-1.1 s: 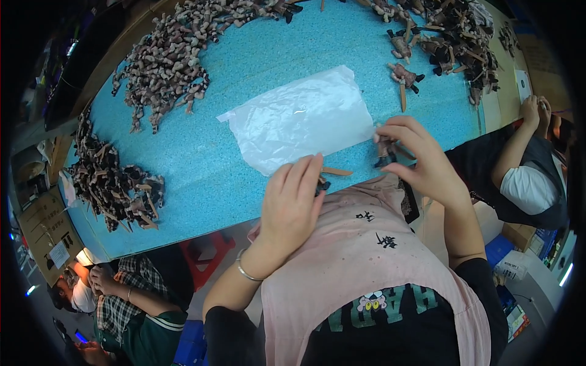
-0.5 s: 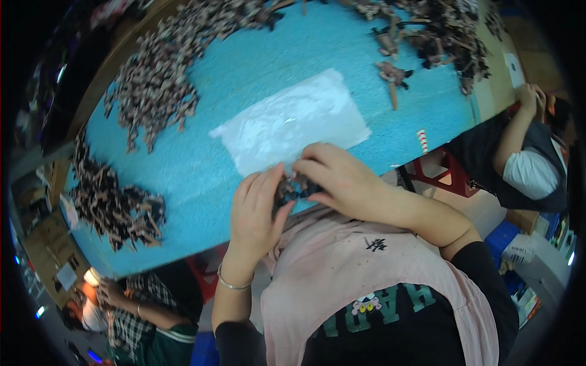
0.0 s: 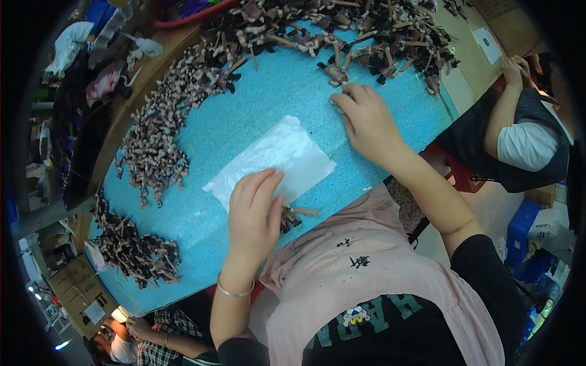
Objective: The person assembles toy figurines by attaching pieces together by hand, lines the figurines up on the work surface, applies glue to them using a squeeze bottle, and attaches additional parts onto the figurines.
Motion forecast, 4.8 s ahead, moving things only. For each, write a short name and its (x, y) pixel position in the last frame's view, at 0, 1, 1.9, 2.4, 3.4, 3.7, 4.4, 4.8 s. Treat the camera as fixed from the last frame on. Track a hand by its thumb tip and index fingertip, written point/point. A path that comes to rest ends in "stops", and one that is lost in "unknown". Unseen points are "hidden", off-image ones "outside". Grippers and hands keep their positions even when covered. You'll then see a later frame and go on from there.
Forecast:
brown toy figurine with sword: (288, 218) (288, 218) hidden hidden hidden hidden hidden (290, 205)
brown toy figurine with sword: (339, 102) (376, 150) (362, 153) (331, 185) (321, 187) (326, 186) hidden hidden
brown toy figurine with sword: (334, 72) hidden (323, 181) (303, 202) stops
brown toy figurine with sword: (380, 64) (380, 64) (380, 64) (380, 64) (356, 90) (340, 173) stops
brown toy figurine with sword: hidden hidden hidden hidden hidden (381, 67) (383, 68) (381, 102)
left hand: (279, 198)/(278, 172) (332, 110)/(341, 98) (316, 200)/(321, 165) (308, 221)/(295, 191) (301, 230)/(288, 190) (329, 218)/(316, 176) (344, 199)/(332, 159) (343, 196)/(335, 162)
right hand: (347, 115)/(337, 98) (384, 166)/(372, 137) (375, 171)/(363, 142) (348, 200)/(328, 172) (367, 96)/(352, 85) (361, 187)/(355, 175) (380, 80)/(386, 66) (384, 114)/(375, 89)

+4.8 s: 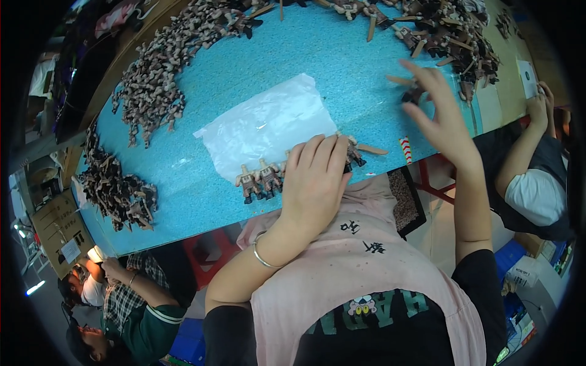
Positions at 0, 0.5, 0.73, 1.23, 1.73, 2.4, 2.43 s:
brown toy figurine with sword: (285, 172) hidden hidden hidden hidden (225, 195) (225, 195)
brown toy figurine with sword: hidden hidden hidden (345, 156) (303, 170) (253, 182) (253, 182)
brown toy figurine with sword: (299, 173) (299, 173) (299, 173) (299, 173) (291, 175) (239, 188) (239, 188)
brown toy figurine with sword: (351, 152) (355, 152) (355, 151) hidden hidden (270, 175) (270, 175)
brown toy figurine with sword: (414, 91) (375, 146) (376, 145) (350, 151) (323, 157) (290, 170) (290, 170)
brown toy figurine: (248, 183) (248, 183) (248, 183) (241, 180) (224, 191) (204, 205) (204, 205)
left hand: (345, 177)/(346, 138) (342, 178)/(346, 139) (342, 177)/(347, 139) (310, 198)/(304, 151) (293, 197)/(285, 158) (228, 164)/(213, 132) (213, 147)/(198, 120)
right hand: (411, 106)/(410, 76) (379, 168)/(386, 149) (384, 169)/(392, 147) (359, 197)/(342, 140) (325, 186)/(304, 152) (279, 93)/(259, 67) (272, 63)/(250, 40)

